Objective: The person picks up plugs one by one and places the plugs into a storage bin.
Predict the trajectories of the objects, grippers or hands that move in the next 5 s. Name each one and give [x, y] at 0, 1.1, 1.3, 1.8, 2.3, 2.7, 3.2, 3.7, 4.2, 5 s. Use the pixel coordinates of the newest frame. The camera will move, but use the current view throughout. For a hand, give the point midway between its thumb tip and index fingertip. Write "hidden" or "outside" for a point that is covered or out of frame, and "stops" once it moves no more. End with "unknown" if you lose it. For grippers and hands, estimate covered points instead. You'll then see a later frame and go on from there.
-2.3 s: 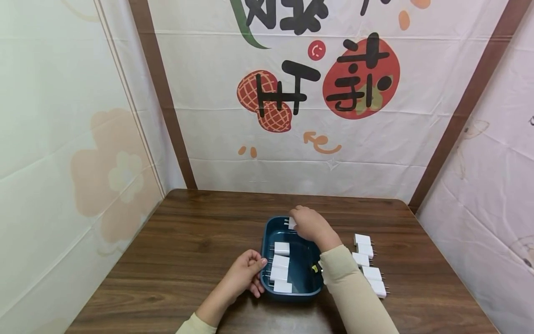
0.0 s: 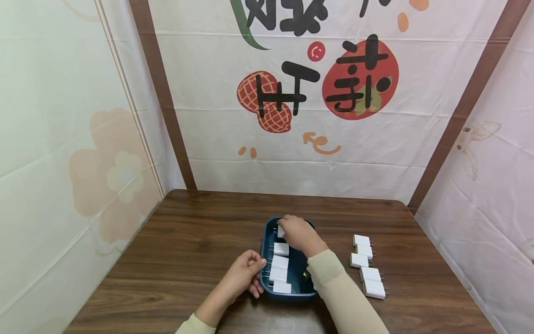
right hand: [270, 229] [268, 234] [267, 235] [266, 236] [266, 236] [264, 233] [261, 229] [260, 224] [267, 221] [289, 225]

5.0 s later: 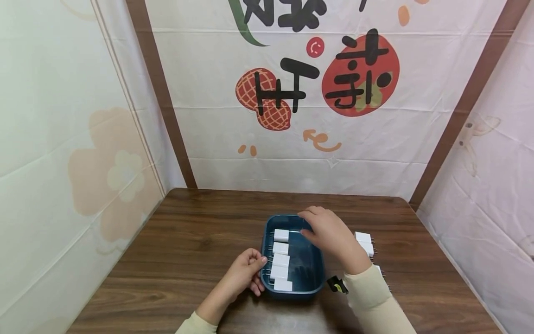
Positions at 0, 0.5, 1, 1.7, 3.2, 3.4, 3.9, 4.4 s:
right hand: [288, 224] [302, 221] [324, 218] [336, 223] [348, 235] stops

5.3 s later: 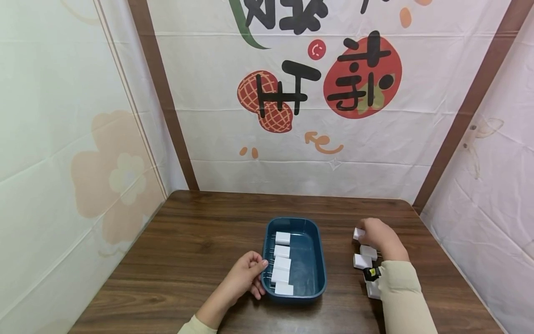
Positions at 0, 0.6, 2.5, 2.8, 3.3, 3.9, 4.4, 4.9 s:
white charger plug: [359, 235] [352, 231] [320, 234] [314, 238] [307, 244] [303, 246] [301, 248] [300, 250]
right hand: [348, 234] [341, 229] [307, 235] [302, 238] [294, 244] [289, 246] stops

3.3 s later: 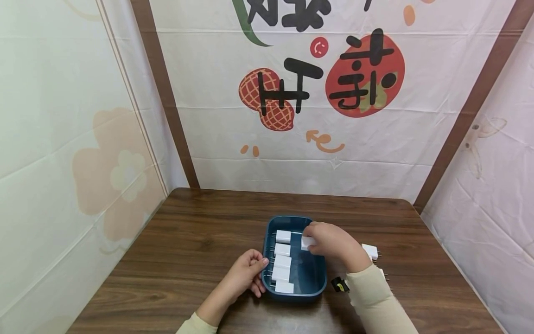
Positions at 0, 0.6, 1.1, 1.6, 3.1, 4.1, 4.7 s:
white charger plug: [308, 243] [304, 245] [302, 247] [301, 249] stops
right hand: [295, 243] [290, 245] [289, 247] [288, 249] [287, 251] [287, 247] [296, 238]

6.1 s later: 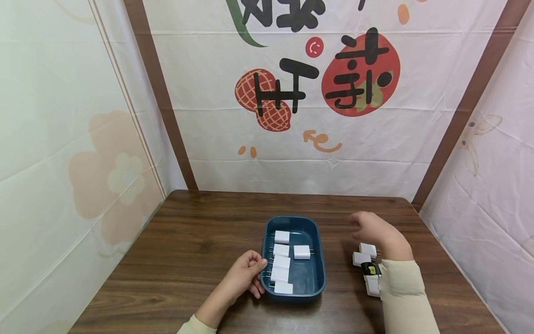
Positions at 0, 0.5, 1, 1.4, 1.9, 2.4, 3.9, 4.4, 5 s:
white charger plug: [368, 250] [368, 250] [368, 250] [368, 250] [367, 249] [366, 249] [367, 244] [363, 239] [359, 234]
right hand: [339, 229] [344, 231] [351, 235] [353, 239] [355, 245] [355, 245] [356, 244] [353, 239] [347, 234]

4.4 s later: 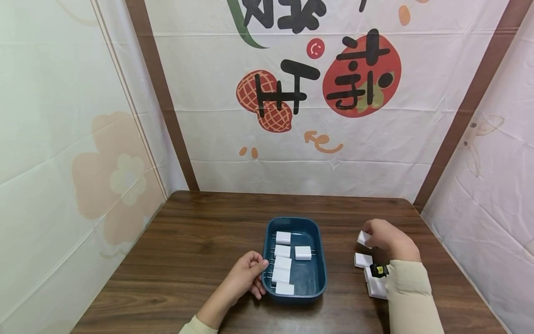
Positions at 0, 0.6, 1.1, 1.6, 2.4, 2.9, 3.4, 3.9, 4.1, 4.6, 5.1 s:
white charger plug: [365, 239] [360, 235] [357, 233] [351, 232] [336, 234] [328, 236] [320, 242] [310, 249] [307, 253] [303, 260] [302, 264]
right hand: [354, 239] [349, 235] [344, 232] [339, 231] [323, 234] [315, 237] [307, 242] [297, 251] [294, 253] [291, 259] [291, 265]

